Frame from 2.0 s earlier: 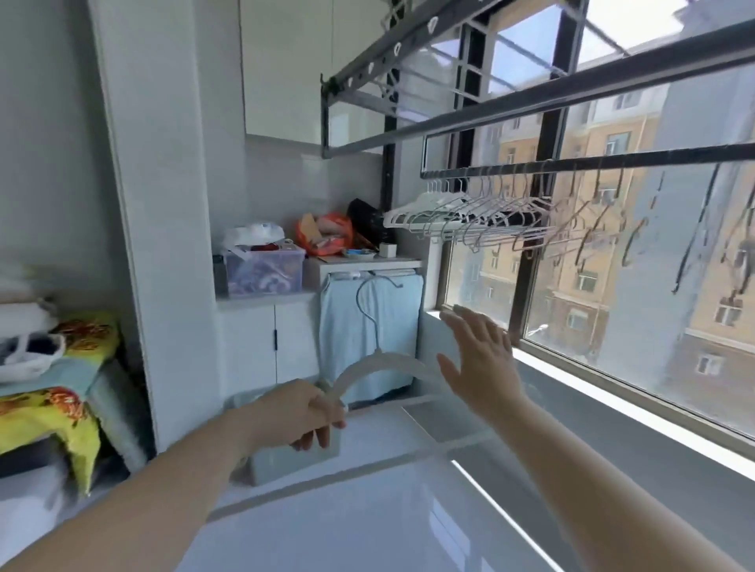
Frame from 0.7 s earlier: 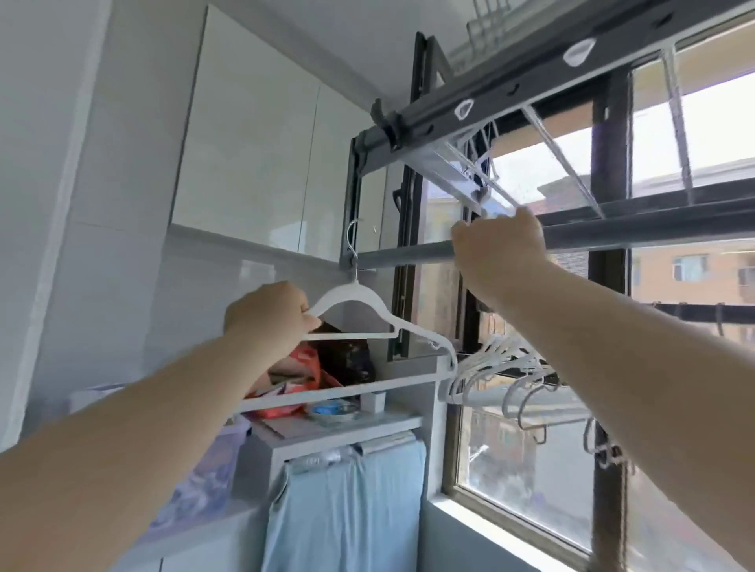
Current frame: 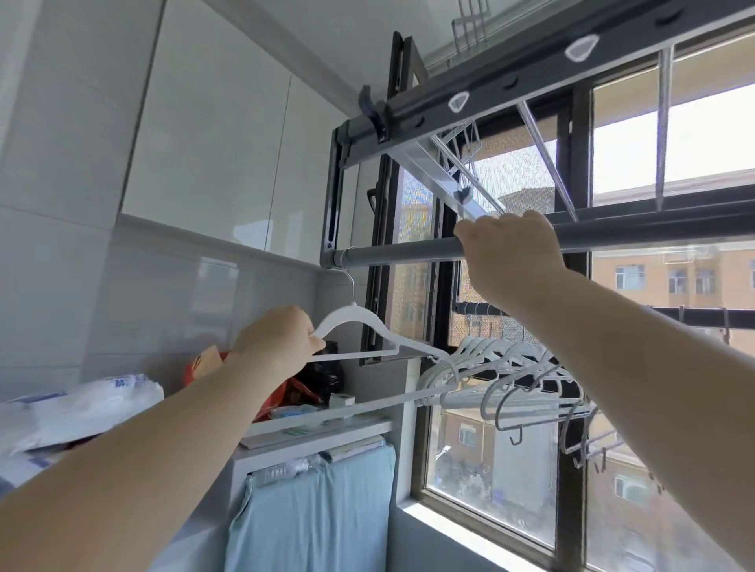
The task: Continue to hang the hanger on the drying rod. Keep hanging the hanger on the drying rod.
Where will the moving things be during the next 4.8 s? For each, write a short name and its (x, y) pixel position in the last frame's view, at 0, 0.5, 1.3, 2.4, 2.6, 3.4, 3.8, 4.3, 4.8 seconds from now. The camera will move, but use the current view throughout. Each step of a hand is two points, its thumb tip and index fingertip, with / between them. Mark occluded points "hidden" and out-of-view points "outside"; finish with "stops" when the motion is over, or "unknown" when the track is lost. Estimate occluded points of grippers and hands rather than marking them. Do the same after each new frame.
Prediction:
left hand: (319, 333)/(308, 345) (330, 340)/(315, 317) outside unknown

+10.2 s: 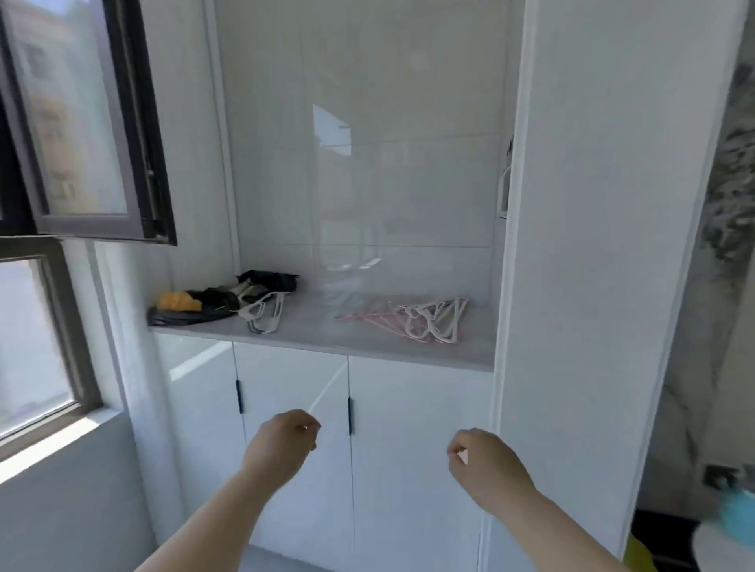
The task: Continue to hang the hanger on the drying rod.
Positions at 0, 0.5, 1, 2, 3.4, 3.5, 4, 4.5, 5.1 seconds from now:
white plastic hanger: (423, 320) (423, 320) (424, 309) (418, 304) (262, 439) (155, 539) hidden hidden hidden
left hand: (308, 425)/(321, 429) (379, 356)/(382, 362) (416, 326)/(415, 332) (403, 309)/(403, 306) (131, 536)/(150, 541) outside unknown
right hand: (455, 441)/(447, 451) (445, 356)/(439, 345) (437, 353)/(447, 346) (441, 350)/(443, 357) (264, 395)/(264, 381) (179, 478)/(180, 450) unknown

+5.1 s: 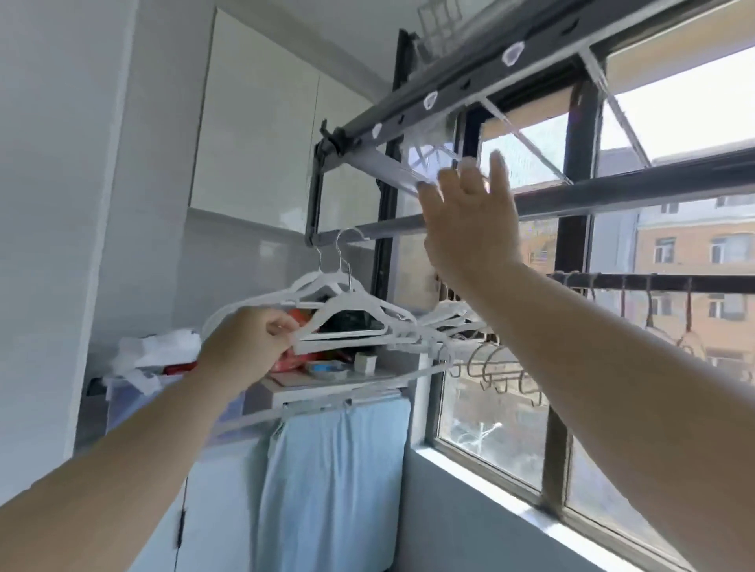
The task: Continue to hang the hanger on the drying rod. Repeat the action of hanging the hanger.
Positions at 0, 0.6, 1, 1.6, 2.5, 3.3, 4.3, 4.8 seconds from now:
white plastic hanger: (344, 344) (359, 314) (369, 319) (361, 320) stops
left hand: (296, 330)/(301, 335) (310, 287)/(318, 289) (324, 296)/(327, 305) (402, 377)/(405, 380) unknown
right hand: (433, 214)/(422, 175) (455, 221)/(451, 200) (453, 220)/(443, 200) (529, 338)/(519, 310) unknown

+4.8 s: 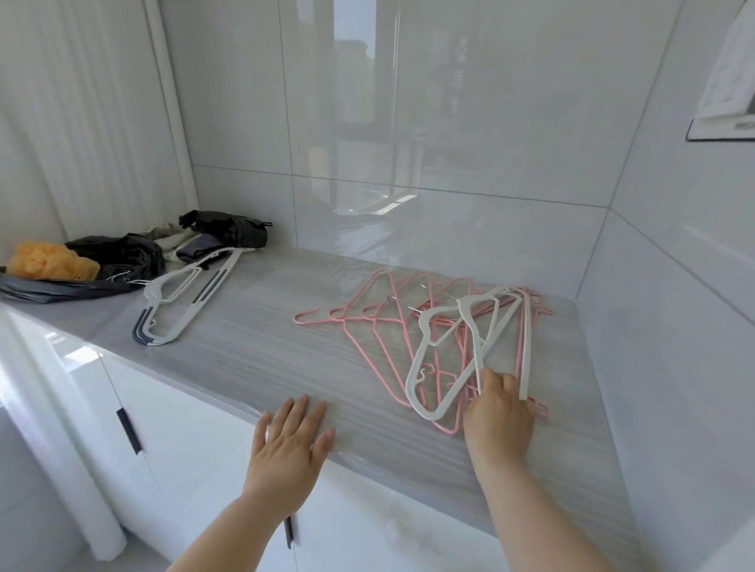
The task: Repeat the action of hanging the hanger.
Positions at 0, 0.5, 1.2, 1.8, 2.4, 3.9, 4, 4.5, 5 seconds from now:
white plastic hanger: (498, 343) (479, 318) outside hidden hidden hidden hidden hidden hidden
left hand: (323, 444)/(320, 384) (343, 385)/(338, 368) outside unknown
right hand: (482, 411)/(481, 393) (495, 411)/(481, 369) outside unknown

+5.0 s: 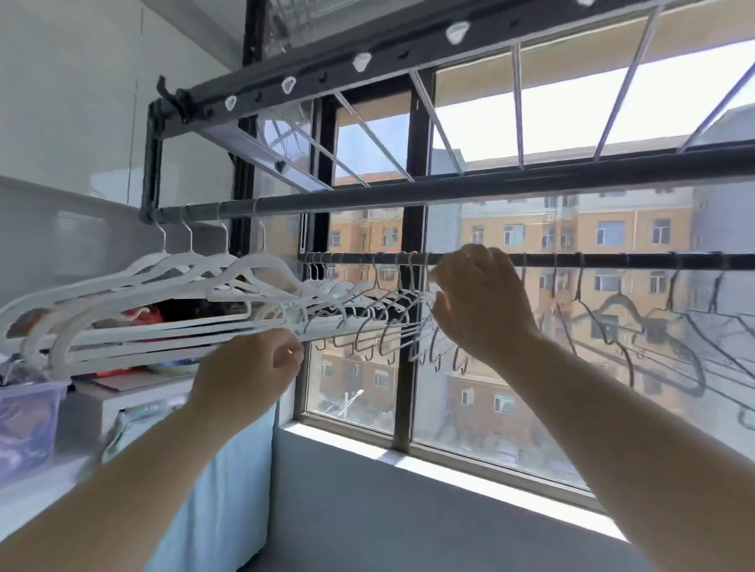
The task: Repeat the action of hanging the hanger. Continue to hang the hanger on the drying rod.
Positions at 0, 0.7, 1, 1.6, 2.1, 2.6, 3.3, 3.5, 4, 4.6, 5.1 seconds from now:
left hand: (299, 344)/(303, 344) outside unknown

